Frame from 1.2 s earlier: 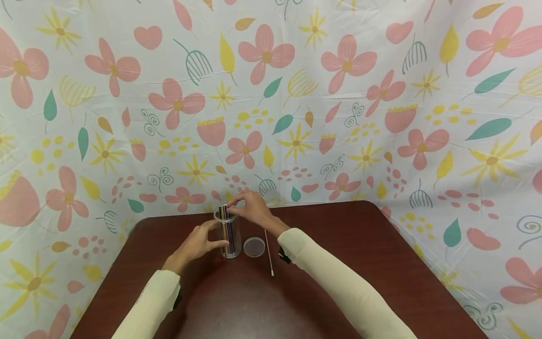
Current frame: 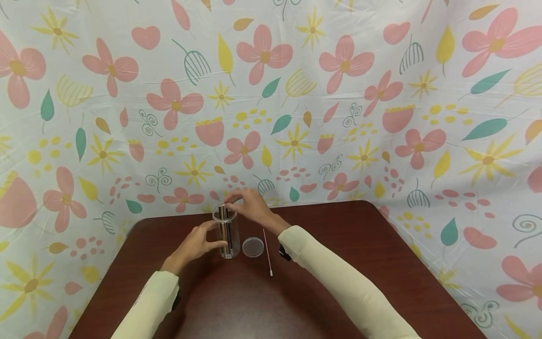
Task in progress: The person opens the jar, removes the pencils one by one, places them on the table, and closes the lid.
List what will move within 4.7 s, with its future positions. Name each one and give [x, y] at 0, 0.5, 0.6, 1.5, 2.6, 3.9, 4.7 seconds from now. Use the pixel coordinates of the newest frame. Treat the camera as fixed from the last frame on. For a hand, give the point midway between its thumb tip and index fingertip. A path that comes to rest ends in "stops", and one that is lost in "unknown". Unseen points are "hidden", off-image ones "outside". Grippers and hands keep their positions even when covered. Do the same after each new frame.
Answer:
dark green pencil: [228, 230] [228, 220] [229, 218] [231, 200] [259, 194] [275, 238] [271, 252]
right hand: [233, 205] [234, 195] [234, 192] [240, 167] [265, 162] [281, 210] [275, 225]

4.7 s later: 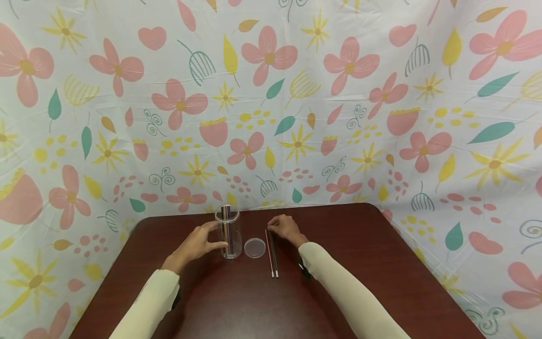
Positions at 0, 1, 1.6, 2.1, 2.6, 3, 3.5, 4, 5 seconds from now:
right hand: [277, 227] [277, 231] [275, 222] [251, 206] [238, 207] [237, 209] [237, 208] [237, 210] [235, 204]

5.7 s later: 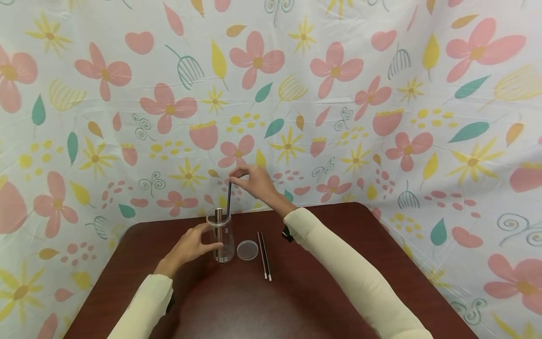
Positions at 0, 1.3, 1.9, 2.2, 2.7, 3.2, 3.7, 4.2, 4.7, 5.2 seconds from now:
blue pencil: [229, 207] [261, 206] [274, 235] [274, 242] [272, 251] stops
right hand: [238, 178] [268, 176] [280, 206] [280, 213] [278, 224] [276, 229] [276, 230] [276, 227] [263, 214] [252, 206]

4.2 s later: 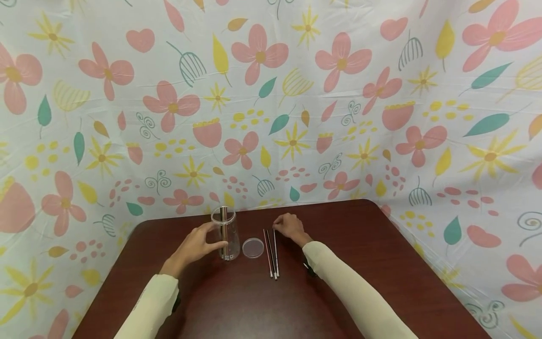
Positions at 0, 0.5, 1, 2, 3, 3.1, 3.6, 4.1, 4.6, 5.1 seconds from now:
pink striped pencil: hidden hidden hidden hidden hidden hidden [225, 233] [226, 226] [227, 214] [232, 202]
right hand: [282, 225] [268, 212] [256, 204] [237, 206] [229, 213] [229, 213] [229, 212] [232, 201] [236, 186] [243, 173]

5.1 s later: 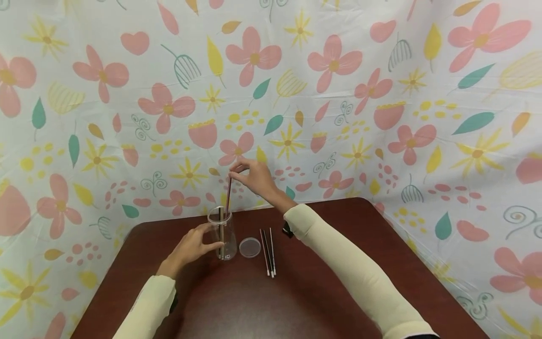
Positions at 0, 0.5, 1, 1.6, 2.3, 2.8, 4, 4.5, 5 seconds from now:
pink striped pencil: [228, 202] [235, 186] [260, 187] [276, 214] [279, 232] [276, 242] [273, 252] stops
right hand: [239, 173] [250, 155] [270, 155] [286, 184] [290, 205] [284, 216] [277, 228] [278, 225] [270, 213]

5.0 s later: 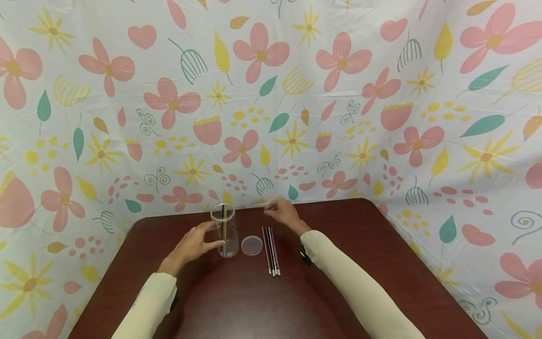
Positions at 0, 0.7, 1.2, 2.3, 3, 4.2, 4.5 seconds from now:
yellow pencil: [223, 230] [223, 230] [223, 230] [224, 230] [223, 231] [225, 219] [226, 212]
right hand: [273, 212] [248, 200] [236, 204] [233, 209] [229, 210] [234, 193] [236, 186]

